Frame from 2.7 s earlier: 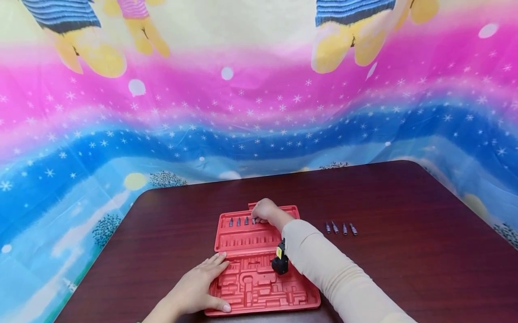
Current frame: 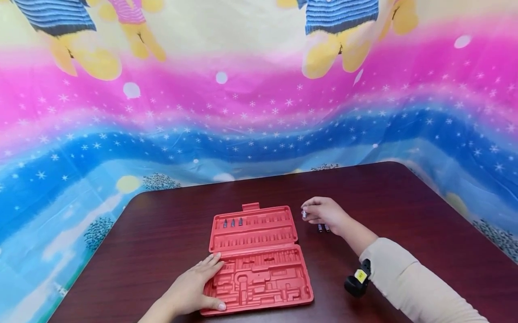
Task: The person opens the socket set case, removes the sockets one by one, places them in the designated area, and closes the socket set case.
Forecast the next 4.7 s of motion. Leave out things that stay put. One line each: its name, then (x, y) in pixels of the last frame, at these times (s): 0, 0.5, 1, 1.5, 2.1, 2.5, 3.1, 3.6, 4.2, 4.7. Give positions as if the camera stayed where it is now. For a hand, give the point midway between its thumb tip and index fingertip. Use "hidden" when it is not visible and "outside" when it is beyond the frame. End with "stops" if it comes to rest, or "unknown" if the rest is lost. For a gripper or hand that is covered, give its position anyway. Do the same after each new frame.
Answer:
small metal bit socket: (304, 214) (329, 211) (352, 217) (355, 223) (352, 227) (353, 226) (353, 227) (353, 227) (353, 227) hidden
right hand: (306, 208) (331, 206) (353, 210) (356, 218) (353, 222) (354, 223) (354, 224) (354, 224) (356, 219) (343, 214)

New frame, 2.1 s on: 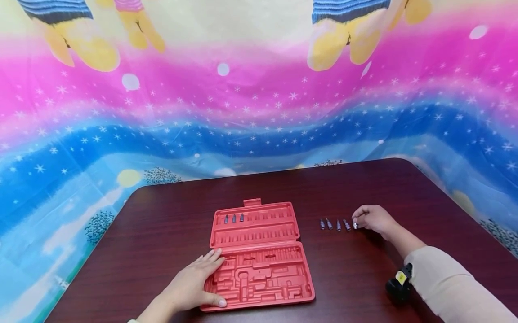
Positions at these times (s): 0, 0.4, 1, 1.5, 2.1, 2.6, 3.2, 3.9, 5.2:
right hand: (357, 221) (358, 221) (358, 222) (358, 223) (360, 217) (347, 212) (307, 215) (264, 214) (243, 214)

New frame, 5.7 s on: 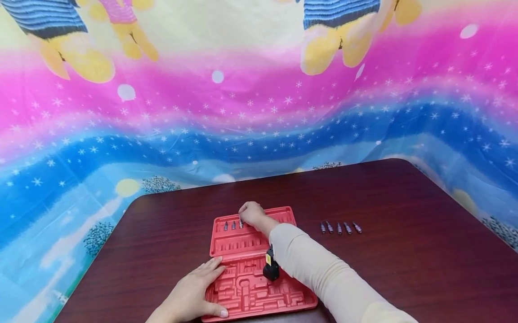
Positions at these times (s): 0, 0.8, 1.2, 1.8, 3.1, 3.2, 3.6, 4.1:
small metal bit socket: (241, 224) (241, 224) (243, 218) (254, 214) (296, 211) (301, 212) (316, 213) (339, 213)
right hand: (241, 216) (241, 219) (243, 212) (256, 207) (299, 206) (304, 207) (319, 208) (341, 207)

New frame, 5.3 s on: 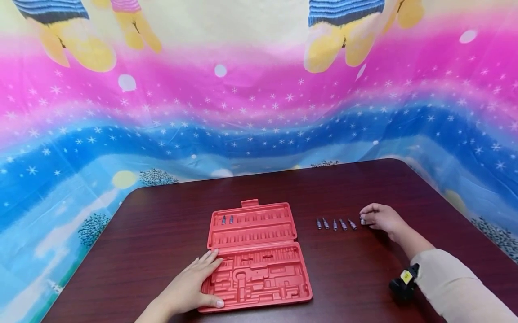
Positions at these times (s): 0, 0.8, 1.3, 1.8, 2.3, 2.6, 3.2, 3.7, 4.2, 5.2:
right hand: (365, 215) (362, 219) (362, 219) (362, 220) (363, 213) (354, 209) (315, 214) (282, 216) (259, 216) (237, 212)

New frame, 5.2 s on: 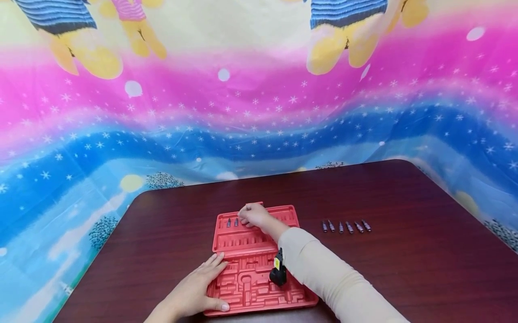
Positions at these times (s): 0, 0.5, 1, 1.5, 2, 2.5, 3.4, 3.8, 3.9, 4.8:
small metal bit socket: (236, 223) (236, 223) (237, 222) (237, 223) (237, 218) (240, 218) (261, 218) (286, 214) (292, 213) (344, 212)
right hand: (241, 215) (236, 216) (236, 215) (238, 220) (238, 214) (241, 212) (263, 212) (288, 208) (295, 208) (347, 206)

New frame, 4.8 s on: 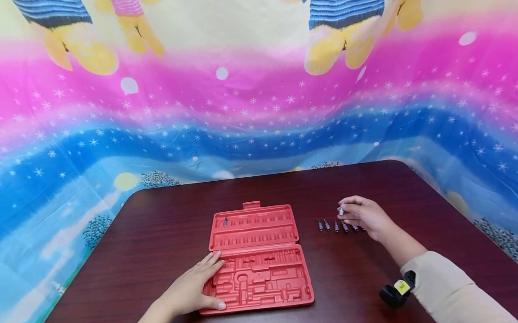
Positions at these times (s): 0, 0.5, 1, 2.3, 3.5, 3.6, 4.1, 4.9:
small metal bit socket: (341, 211) (360, 212) (373, 216) (371, 225) stops
right hand: (343, 205) (363, 206) (374, 211) (371, 221) (373, 222) (374, 221) (361, 216) (311, 218)

